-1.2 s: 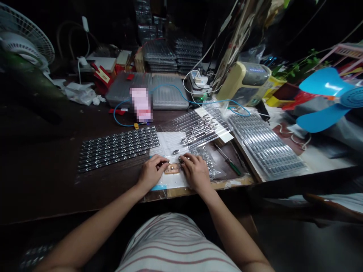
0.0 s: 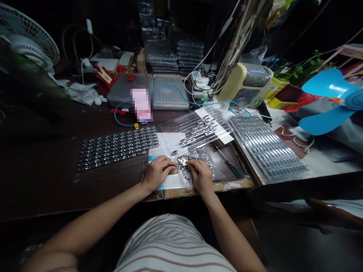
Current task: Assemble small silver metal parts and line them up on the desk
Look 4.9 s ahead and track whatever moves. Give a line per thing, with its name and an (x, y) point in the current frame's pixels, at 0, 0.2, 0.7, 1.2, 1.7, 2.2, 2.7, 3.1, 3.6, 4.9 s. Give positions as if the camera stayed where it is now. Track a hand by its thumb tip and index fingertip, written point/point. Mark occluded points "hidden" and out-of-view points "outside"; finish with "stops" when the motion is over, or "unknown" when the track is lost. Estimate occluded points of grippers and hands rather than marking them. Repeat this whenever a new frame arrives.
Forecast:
small silver metal part: (175, 167) (152, 150) hidden hidden hidden hidden hidden hidden hidden hidden
small silver metal part: (175, 153) (175, 153) (175, 153) (162, 164) (160, 169) (156, 168) (164, 166) (170, 168) (169, 165) (175, 166)
left hand: (173, 165)/(176, 164) (157, 150)/(157, 149) (161, 149)/(162, 149) (163, 161)/(163, 161) (160, 169)/(161, 167) (157, 170)/(158, 167) (164, 167)/(166, 165) (171, 169)/(172, 167) (166, 162)/(168, 162) (175, 167)/(177, 165)
right hand: (190, 164)/(186, 163) (180, 167)/(179, 167) (168, 168)/(167, 168) (185, 168)/(183, 167) (184, 166)/(182, 162) (188, 165)/(184, 164) (188, 165)/(183, 161) (188, 164)/(184, 162) (177, 166)/(176, 166) (185, 164)/(185, 164)

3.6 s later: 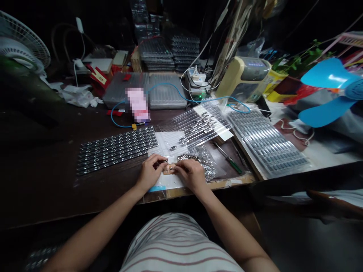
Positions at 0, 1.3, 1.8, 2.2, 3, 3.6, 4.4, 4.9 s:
small silver metal part: (170, 165) (176, 166) (177, 168) (170, 161) hidden hidden hidden hidden
small silver metal part: (173, 148) (173, 148) (173, 148) (173, 148) (173, 148) (165, 164) (173, 168) (169, 164)
left hand: (166, 162)/(168, 162) (175, 167)/(177, 164) (178, 169)/(179, 168) (171, 160)/(172, 158) (169, 146)/(169, 145) (162, 164)/(167, 164) (170, 169)/(172, 168) (164, 162)/(167, 161)
right hand: (178, 165)/(176, 165) (186, 163)/(185, 164) (188, 162)/(187, 163) (191, 163)/(186, 160) (170, 168)/(169, 166) (184, 164)/(183, 163) (188, 162)/(183, 160) (172, 169)/(174, 169)

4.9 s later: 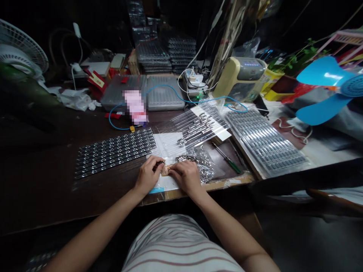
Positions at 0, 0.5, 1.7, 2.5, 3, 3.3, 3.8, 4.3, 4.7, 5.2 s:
small silver metal part: (166, 165) (165, 165) (175, 169) (150, 151) hidden hidden hidden hidden hidden hidden
small silver metal part: (180, 141) (180, 141) (180, 141) (180, 141) (178, 139) (158, 159) (164, 167) (164, 166) (168, 168) (170, 169)
left hand: (162, 163)/(165, 162) (162, 164)/(164, 162) (176, 172)/(178, 170) (154, 148)/(156, 148) (177, 138)/(176, 138) (162, 159)/(166, 157) (164, 166)/(165, 164) (165, 166)/(166, 165) (168, 169)/(170, 167) (169, 170)/(171, 169)
right hand: (170, 170)/(172, 170) (173, 167)/(171, 163) (188, 163)/(185, 163) (169, 169)/(168, 169) (171, 167)/(170, 167) (171, 167)/(170, 166) (167, 170)/(166, 168) (186, 168)/(185, 164) (190, 162)/(186, 160) (191, 161)/(186, 159)

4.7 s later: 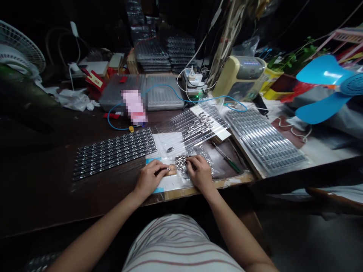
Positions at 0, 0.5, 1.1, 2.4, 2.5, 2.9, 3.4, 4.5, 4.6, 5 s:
small silver metal part: (167, 168) (169, 169) (165, 166) (174, 168) (175, 168) (175, 169) (151, 158) hidden hidden hidden
small silver metal part: (170, 149) (170, 149) (170, 149) (170, 149) (170, 149) (170, 149) (170, 149) (153, 158) (153, 162) (164, 165)
left hand: (167, 169)/(169, 167) (168, 170)/(170, 169) (165, 165)/(167, 164) (175, 170)/(177, 167) (175, 170)/(177, 168) (175, 170)/(177, 168) (157, 159)/(158, 156) (156, 159)/(160, 157) (157, 163)/(159, 160) (165, 167)/(167, 165)
right hand: (189, 161)/(185, 160) (190, 161)/(185, 159) (167, 170)/(165, 168) (188, 161)/(185, 162) (187, 161)/(185, 162) (188, 161)/(185, 161) (186, 162)/(184, 163) (177, 166)/(175, 158) (183, 169)/(182, 158) (185, 162)/(183, 162)

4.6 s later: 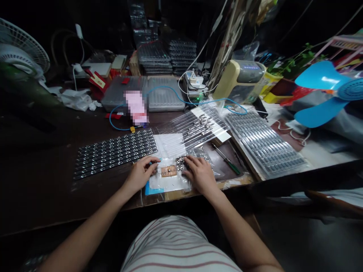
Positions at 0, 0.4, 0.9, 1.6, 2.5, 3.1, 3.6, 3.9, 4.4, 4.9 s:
small silver metal part: (154, 162) (165, 166) (169, 170) (164, 167) (175, 168) (175, 169) (137, 160) hidden hidden hidden
small silver metal part: hidden hidden hidden hidden hidden hidden hidden hidden (180, 139) (163, 168)
left hand: (157, 164)/(160, 161) (165, 167)/(167, 165) (168, 171)/(170, 169) (163, 165)/(166, 164) (175, 170)/(177, 167) (175, 171)/(177, 169) (143, 158)/(143, 157) (156, 149)/(157, 149) (180, 139)/(180, 138) (164, 168)/(165, 166)
right hand: (183, 170)/(182, 159) (185, 163)/(183, 163) (188, 162)/(185, 161) (167, 169)/(167, 166) (189, 163)/(185, 163) (188, 163)/(183, 162) (166, 170)/(167, 170) (167, 170)/(166, 168) (184, 168)/(183, 167) (186, 164)/(182, 161)

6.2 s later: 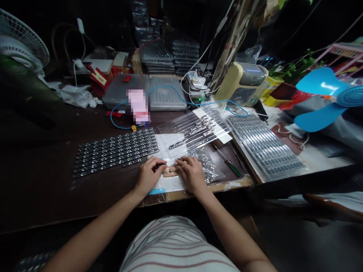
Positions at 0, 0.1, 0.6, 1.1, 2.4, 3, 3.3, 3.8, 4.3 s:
small silver metal part: (167, 165) (166, 165) (172, 164) (176, 169) hidden hidden hidden hidden hidden
small silver metal part: (172, 147) (172, 147) (172, 147) (172, 147) (173, 146) (163, 162) (170, 168) (173, 170) (168, 166)
left hand: (165, 164)/(166, 164) (165, 165)/(166, 164) (172, 164)/(174, 163) (177, 171)/(178, 170) (174, 144)/(173, 145) (164, 165)/(167, 162) (170, 170)/(172, 168) (172, 171)/(173, 170) (165, 165)/(167, 164)
right hand: (177, 167)/(175, 161) (181, 167)/(179, 160) (187, 164)/(184, 163) (189, 165)/(186, 165) (182, 169)/(181, 161) (188, 163)/(184, 161) (188, 163)/(184, 163) (187, 164)/(184, 163) (168, 171)/(168, 169)

